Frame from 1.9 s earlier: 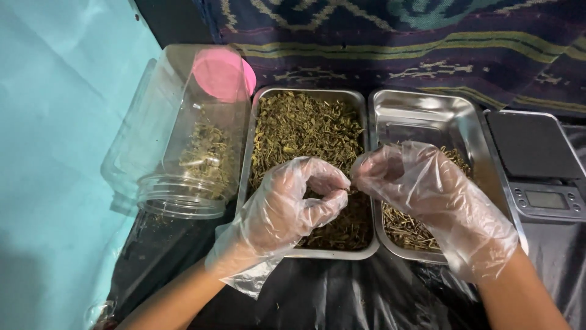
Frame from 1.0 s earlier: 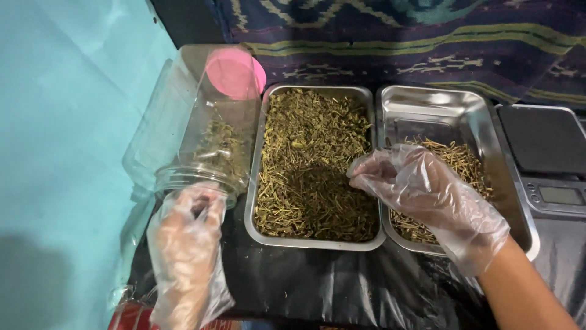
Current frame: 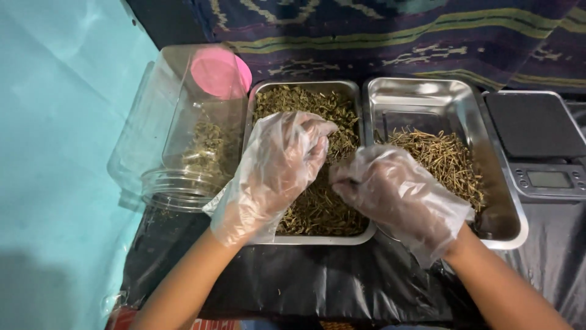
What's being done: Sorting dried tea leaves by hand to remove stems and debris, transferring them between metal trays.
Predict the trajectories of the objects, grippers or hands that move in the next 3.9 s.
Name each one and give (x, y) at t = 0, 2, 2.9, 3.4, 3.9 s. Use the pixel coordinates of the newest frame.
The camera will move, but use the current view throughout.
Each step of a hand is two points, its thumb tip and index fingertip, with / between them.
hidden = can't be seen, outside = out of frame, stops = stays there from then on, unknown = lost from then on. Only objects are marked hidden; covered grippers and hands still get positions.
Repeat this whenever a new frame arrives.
left hand: (319, 136)/(330, 127) (308, 150)/(308, 148) (290, 117)/(286, 113) (301, 141)/(312, 133) (331, 175)/(328, 163)
right hand: (367, 155)/(368, 147) (370, 161)/(339, 173) (317, 166)/(298, 164) (336, 179)/(330, 181) (359, 171)/(355, 153)

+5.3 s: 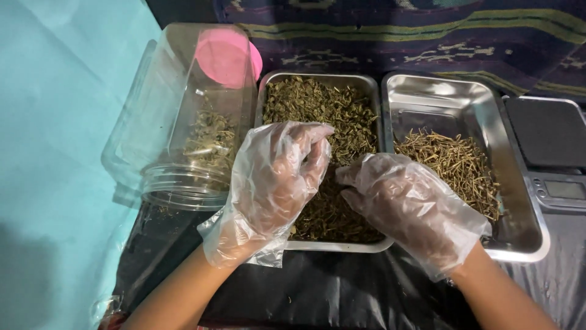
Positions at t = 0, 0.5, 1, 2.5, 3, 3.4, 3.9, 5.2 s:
left hand: (320, 136)/(326, 131) (319, 128)/(328, 124) (331, 133)/(341, 128) (345, 161)/(350, 152) (343, 162)/(350, 152) (353, 171)/(359, 163) (347, 164)/(351, 161) (347, 166)/(348, 158)
right hand: (382, 166)/(364, 168) (354, 185)/(331, 174) (347, 185)/(337, 180) (366, 169)/(360, 162) (368, 169)/(362, 163) (368, 169)/(358, 162) (358, 176)/(350, 166) (373, 152)/(360, 156)

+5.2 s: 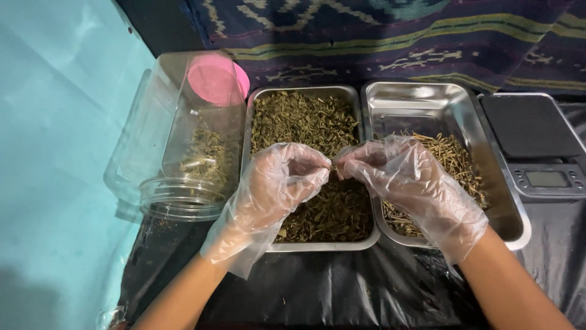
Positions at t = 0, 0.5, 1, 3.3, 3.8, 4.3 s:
left hand: (325, 175)/(327, 167) (232, 258)/(223, 235) (208, 223)/(202, 208) (310, 171)/(307, 171) (332, 178)/(332, 161) (342, 197)/(321, 168)
right hand: (354, 160)/(343, 164) (345, 161)/(340, 163) (342, 164)/(338, 163) (362, 160)/(350, 170) (354, 175)/(350, 176) (392, 164)/(348, 184)

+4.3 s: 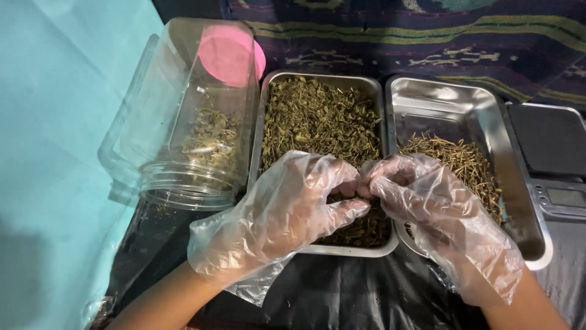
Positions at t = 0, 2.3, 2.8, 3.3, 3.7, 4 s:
left hand: (364, 202)/(347, 170) (319, 147)/(326, 158) (317, 134)/(324, 128) (328, 149)/(335, 141) (352, 193)/(357, 170) (337, 176)/(343, 171)
right hand: (412, 170)/(363, 186) (364, 204)/(355, 190) (379, 172)/(333, 184) (355, 177)/(340, 180) (352, 184)/(357, 189) (369, 178)/(354, 182)

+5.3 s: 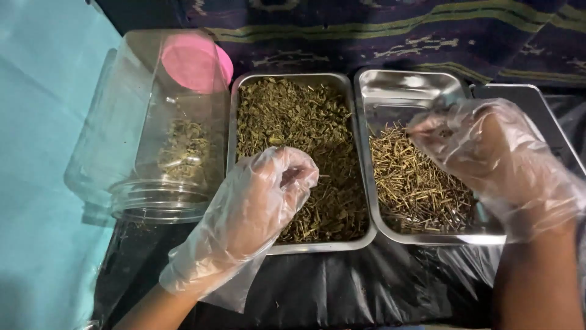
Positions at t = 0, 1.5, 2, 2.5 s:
left hand: (310, 174)/(312, 175) (310, 172)/(314, 172) (317, 189)/(314, 174) (314, 189)/(315, 183)
right hand: (466, 111)/(448, 109) (374, 164)/(360, 164) (339, 178)/(321, 177) (365, 182)/(325, 177)

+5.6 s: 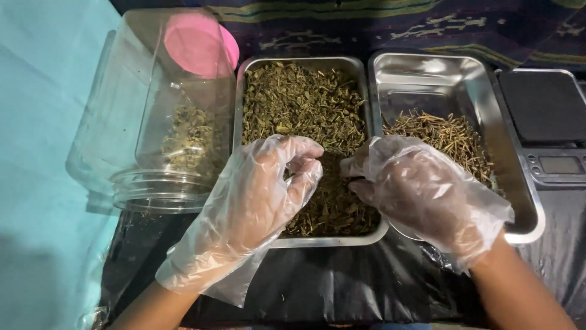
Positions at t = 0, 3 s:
right hand: (398, 154)/(380, 152) (354, 183)/(350, 180)

